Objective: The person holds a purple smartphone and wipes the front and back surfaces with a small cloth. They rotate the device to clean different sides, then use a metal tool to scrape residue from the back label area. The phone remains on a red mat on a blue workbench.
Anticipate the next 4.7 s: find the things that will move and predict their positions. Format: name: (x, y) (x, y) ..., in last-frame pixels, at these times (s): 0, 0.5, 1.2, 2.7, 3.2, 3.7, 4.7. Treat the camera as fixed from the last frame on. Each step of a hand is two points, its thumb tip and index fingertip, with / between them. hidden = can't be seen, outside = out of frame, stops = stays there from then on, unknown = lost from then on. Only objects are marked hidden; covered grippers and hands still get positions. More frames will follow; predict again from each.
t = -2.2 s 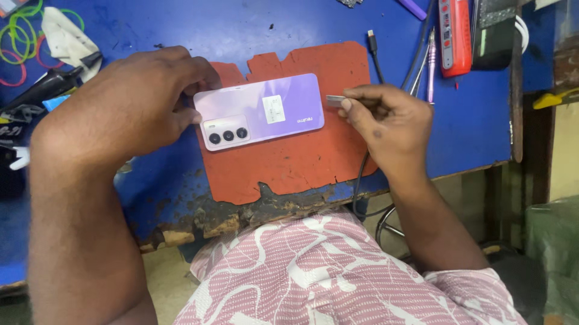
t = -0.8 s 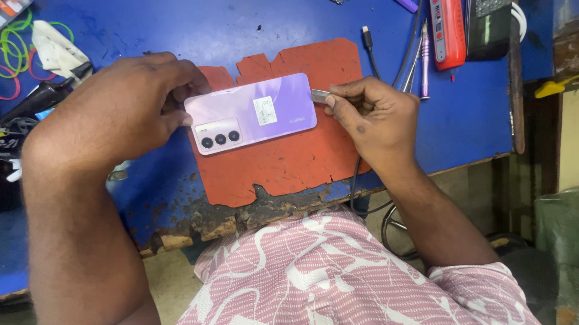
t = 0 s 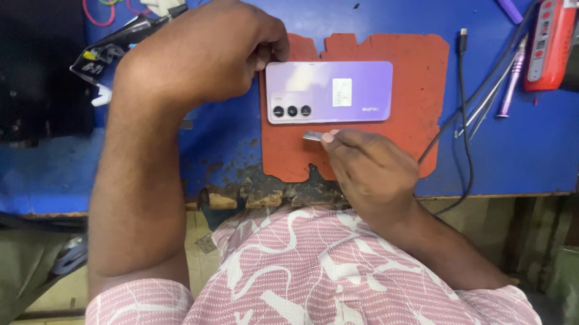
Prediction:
purple smartphone: (328, 91) (328, 91) (328, 91) (347, 92) (355, 95) (390, 76) (379, 87)
metal razor blade: (314, 136) (291, 133) (308, 64) (423, 81) (428, 85) (477, 39) (457, 24)
left hand: (260, 61)/(274, 54) (252, 67)/(275, 55) (256, 62)/(258, 50) (334, 134)/(346, 56) (344, 130)/(357, 54) (401, 81)/(416, 44) (387, 88)/(390, 56)
right hand: (326, 142)/(333, 142) (302, 143)/(304, 138) (331, 61)/(325, 50) (431, 91)/(439, 73) (434, 92)/(441, 78) (484, 47)/(500, 36) (458, 37)/(476, 25)

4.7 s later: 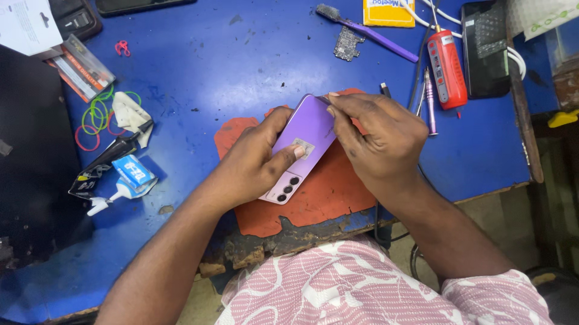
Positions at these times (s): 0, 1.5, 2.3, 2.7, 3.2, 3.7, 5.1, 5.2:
purple smartphone: (299, 151) (304, 149) (276, 131) (277, 131) (278, 131) (270, 152) (232, 172) (235, 173)
metal razor blade: (326, 101) (324, 99) (321, 184) (324, 185) (326, 185) (324, 189) (352, 153) (353, 152)
left hand: (304, 150)/(301, 126) (297, 155)/(292, 127) (278, 120)/(275, 102) (279, 116)/(273, 94) (280, 115)/(276, 98) (271, 154)/(278, 116) (205, 164)/(180, 142) (208, 161)/(186, 142)
right hand: (332, 108)/(336, 100) (331, 101)/(330, 90) (327, 189)/(320, 182) (329, 188)/(320, 180) (330, 190)/(323, 182) (331, 194)/(324, 187) (364, 158)/(359, 144) (357, 156)/(359, 141)

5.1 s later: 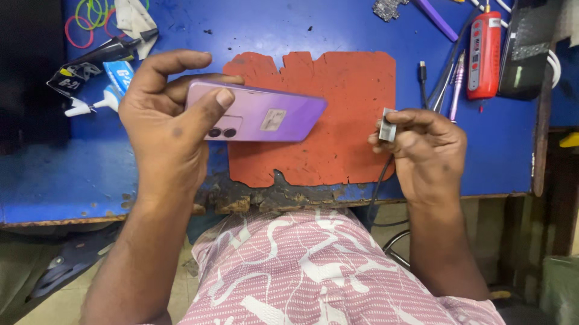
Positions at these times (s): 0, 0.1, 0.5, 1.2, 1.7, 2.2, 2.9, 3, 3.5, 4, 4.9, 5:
purple smartphone: (256, 114) (258, 116) (273, 109) (281, 143) (295, 185) (299, 197) (299, 198) (299, 198) (299, 199) (300, 206) stops
metal razor blade: (387, 125) (389, 124) (384, 118) (374, 122) (349, 142) (315, 151) (313, 153) (314, 153) (314, 154) (312, 161) (310, 165) (310, 166)
left hand: (229, 95)/(203, 60) (232, 93)/(209, 63) (256, 91)/(252, 51) (215, 71)/(295, 67) (270, 119)/(320, 131) (279, 137)/(327, 151) (279, 138)/(328, 157) (280, 138)/(328, 157) (281, 139)/(327, 158) (286, 148)/(323, 174) (289, 155)/(321, 183) (290, 155)/(322, 183)
right hand: (400, 133)/(398, 117) (393, 130)/(400, 114) (381, 123)/(394, 102) (373, 127)/(382, 116) (351, 144)/(360, 136) (322, 152)/(321, 143) (325, 154)/(325, 146) (325, 153)/(325, 146) (323, 159)/(324, 147) (320, 167)/(320, 155) (316, 170)/(317, 161) (316, 171)/(317, 160)

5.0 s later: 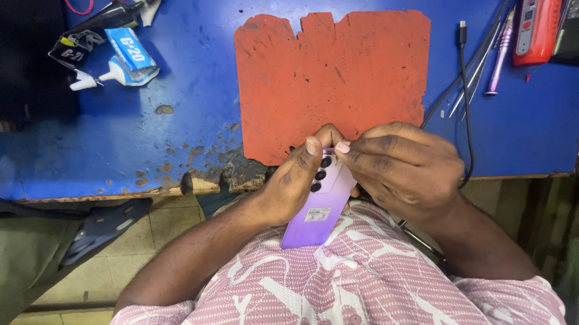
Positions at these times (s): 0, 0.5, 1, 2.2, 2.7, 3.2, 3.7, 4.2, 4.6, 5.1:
purple smartphone: (319, 199) (319, 198) (322, 198) (307, 51) (309, 61) (298, 88) (332, 105) stops
metal razor blade: (333, 151) (331, 151) (336, 151) (414, 95) (409, 101) (445, 100) (427, 111) stops
left hand: (309, 138)/(345, 167) (306, 138)/(346, 161) (305, 140)/(354, 161) (196, 20)/outside (238, 49)/outside (267, 127)/(234, 29) (295, 149)/(270, 57) (292, 147)/(273, 59) (305, 144)/(294, 49) (337, 142)/(354, 49)
right hand: (340, 157)/(341, 145) (343, 157)/(341, 147) (351, 148)/(350, 143) (412, 101)/(421, 91) (411, 111)/(420, 99) (444, 107)/(458, 90) (429, 114)/(439, 106) (431, 117)/(442, 110) stops

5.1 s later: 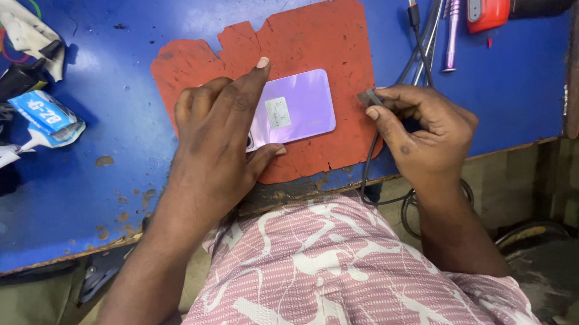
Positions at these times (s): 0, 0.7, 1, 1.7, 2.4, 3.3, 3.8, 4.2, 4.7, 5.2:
purple smartphone: (273, 113) (271, 114) (273, 114) (271, 114) (274, 117) (260, 117) (326, 111) (344, 103) (278, 131) (268, 138)
metal razor blade: (369, 98) (368, 98) (364, 105) (369, 103) (385, 105) hidden hidden hidden (375, 106) (377, 81)
left hand: (283, 152)/(263, 63) (283, 156)/(260, 70) (285, 154)/(261, 74) (274, 161)/(241, 78) (179, 254)/(182, 254) (187, 251)/(189, 234) (227, 261)/(220, 235) (217, 225)/(205, 189) (165, 203)/(142, 168) (215, 165)/(191, 132)
right hand: (373, 104)/(383, 95) (373, 103)/(381, 90) (371, 107)/(375, 98) (373, 108)/(382, 86) (388, 108)/(396, 104) (272, 187)/(209, 109) (386, 156)/(290, 126) (411, 129)/(313, 109) (278, 211)/(249, 140) (370, 83)/(374, 53)

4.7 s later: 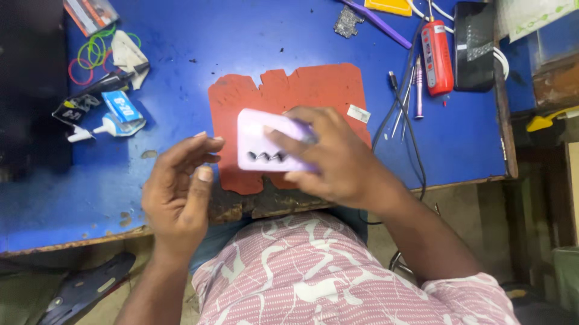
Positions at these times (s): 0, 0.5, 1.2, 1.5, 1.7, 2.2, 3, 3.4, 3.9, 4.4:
purple smartphone: (288, 142) (280, 146) (280, 144) (283, 146) (283, 145) (283, 148) (292, 149) (294, 152) (288, 142) (340, 155)
metal razor blade: (358, 114) (360, 104) (361, 103) (358, 113) (353, 122) (349, 123) (348, 129) (343, 125) (340, 111) (340, 111)
left hand: (206, 166)/(198, 137) (245, 147)/(239, 116) (279, 166)/(267, 100) (267, 175)/(249, 104) (258, 173)/(241, 105) (258, 175)/(242, 110) (253, 179)/(231, 113) (260, 184)/(238, 121) (273, 168)/(223, 121) (319, 196)/(269, 160)
right hand: (285, 190)/(274, 130) (356, 109)/(359, 89) (364, 111)/(362, 98) (364, 117)/(365, 107) (358, 124)/(359, 118) (355, 128)/(360, 126) (356, 128)/(361, 130) (351, 130)/(356, 121) (316, 161)/(330, 161) (350, 195)/(329, 120)

